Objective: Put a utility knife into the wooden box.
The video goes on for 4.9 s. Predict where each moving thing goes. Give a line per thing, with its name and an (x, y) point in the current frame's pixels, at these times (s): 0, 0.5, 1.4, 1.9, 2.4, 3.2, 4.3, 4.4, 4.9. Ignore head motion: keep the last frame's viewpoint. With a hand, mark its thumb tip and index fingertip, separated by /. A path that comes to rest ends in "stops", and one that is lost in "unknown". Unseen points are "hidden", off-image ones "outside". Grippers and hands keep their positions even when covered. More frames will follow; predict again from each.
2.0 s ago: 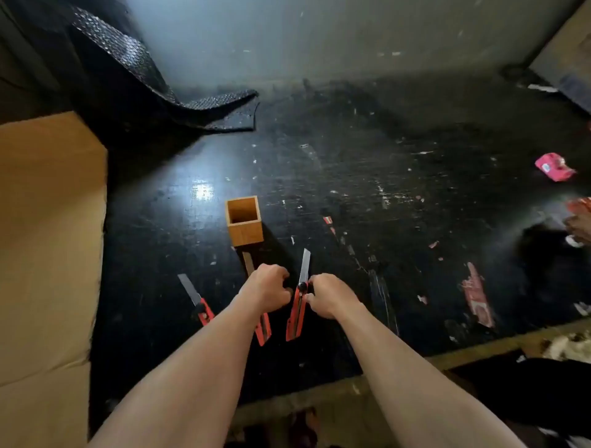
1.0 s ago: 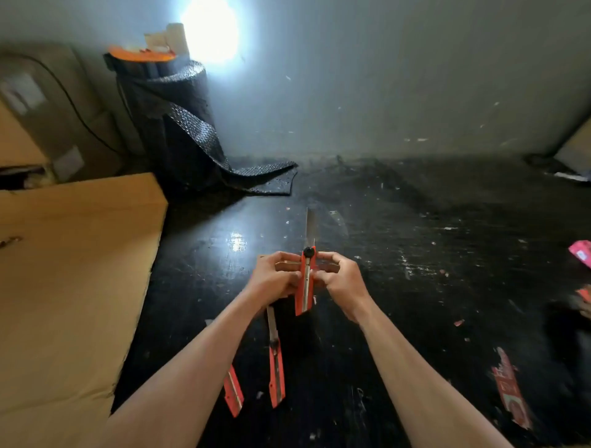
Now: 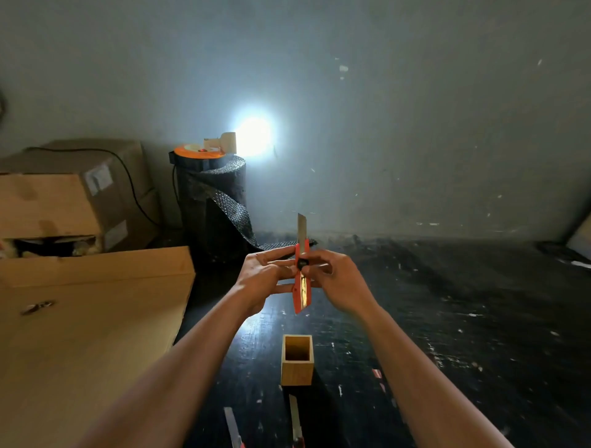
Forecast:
red utility knife: (302, 275) (295, 266) (300, 265) (298, 267) (296, 289) (301, 337) stops
red utility knife: (297, 436) (297, 436) (297, 436) (297, 436) (297, 436) (297, 436) (297, 436) (297, 436) outside
left hand: (297, 272)/(301, 251) (288, 265)/(291, 246) (293, 264)/(295, 243) (292, 267)/(293, 245) (291, 291)/(291, 269) (299, 363)/(282, 329) (292, 378)/(279, 351) (291, 394)/(282, 369) outside
right hand: (305, 266)/(300, 257) (299, 286)/(295, 277) (300, 286)/(301, 274) (297, 288)/(302, 277) (295, 280)/(301, 269) (304, 326)/(302, 326) (312, 354)/(315, 341) (310, 376)/(312, 362) outside

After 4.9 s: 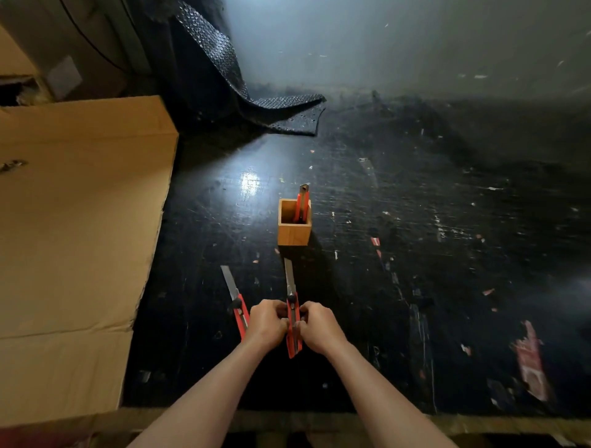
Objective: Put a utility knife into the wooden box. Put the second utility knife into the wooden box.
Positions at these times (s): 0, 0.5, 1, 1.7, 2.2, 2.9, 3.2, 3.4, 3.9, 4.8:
red utility knife: (293, 321) (296, 288) (291, 196) (292, 174) (290, 156) (297, 153) (295, 141) (293, 138) (293, 134) (292, 162)
left hand: (289, 320)/(293, 308) (290, 285)/(292, 269) (287, 199)/(293, 172) (290, 175)/(300, 142) (289, 173)/(299, 139) (291, 164)/(298, 132) (290, 154)/(298, 121) (286, 153)/(293, 119) (287, 149)/(295, 114) (287, 174)/(291, 145)
right hand: (294, 321)/(294, 312) (300, 284)/(300, 270) (308, 194)/(309, 165) (308, 153)/(300, 132) (304, 183)/(296, 164) (304, 191)/(297, 172) (292, 179)/(298, 162) (292, 175)/(296, 164) (288, 173)/(292, 157) (291, 154)/(301, 130)

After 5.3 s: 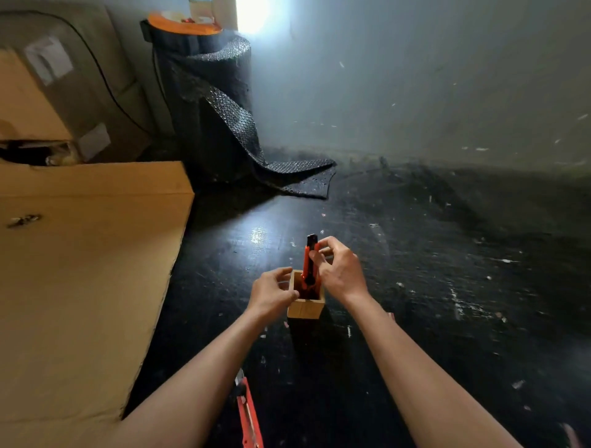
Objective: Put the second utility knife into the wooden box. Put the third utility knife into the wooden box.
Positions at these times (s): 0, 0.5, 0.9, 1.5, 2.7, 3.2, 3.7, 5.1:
red utility knife: (311, 266) (300, 281) (303, 280) (313, 298) stops
red utility knife: (248, 414) (248, 414) (248, 414) (240, 432) (264, 354) (308, 283) (322, 254) (323, 243)
left hand: (299, 294)/(292, 267) (304, 301)/(296, 273) (296, 299)/(289, 276) (242, 371)/(240, 356) (261, 341)/(265, 323) (298, 269)/(308, 238) (309, 247)/(320, 210) (310, 238)/(315, 203)
right hand: (313, 249)/(315, 250) (307, 266)/(304, 267) (308, 263)/(309, 256) (266, 351)/(267, 340) (271, 348)/(275, 331) (316, 249)/(323, 230) (324, 228)/(321, 215) (313, 266)/(313, 247)

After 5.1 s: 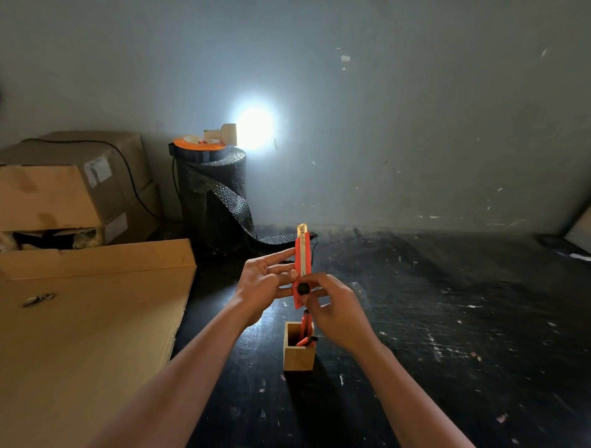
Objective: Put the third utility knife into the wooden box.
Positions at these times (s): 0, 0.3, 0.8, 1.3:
red utility knife: (303, 266) (304, 267) (303, 279) (306, 294)
left hand: (297, 276)/(299, 252) (297, 277)/(300, 253) (294, 291)/(298, 264) (295, 306)/(295, 291)
right hand: (300, 295)/(299, 281) (301, 296)/(301, 282) (297, 304)/(305, 294) (307, 286)/(309, 281)

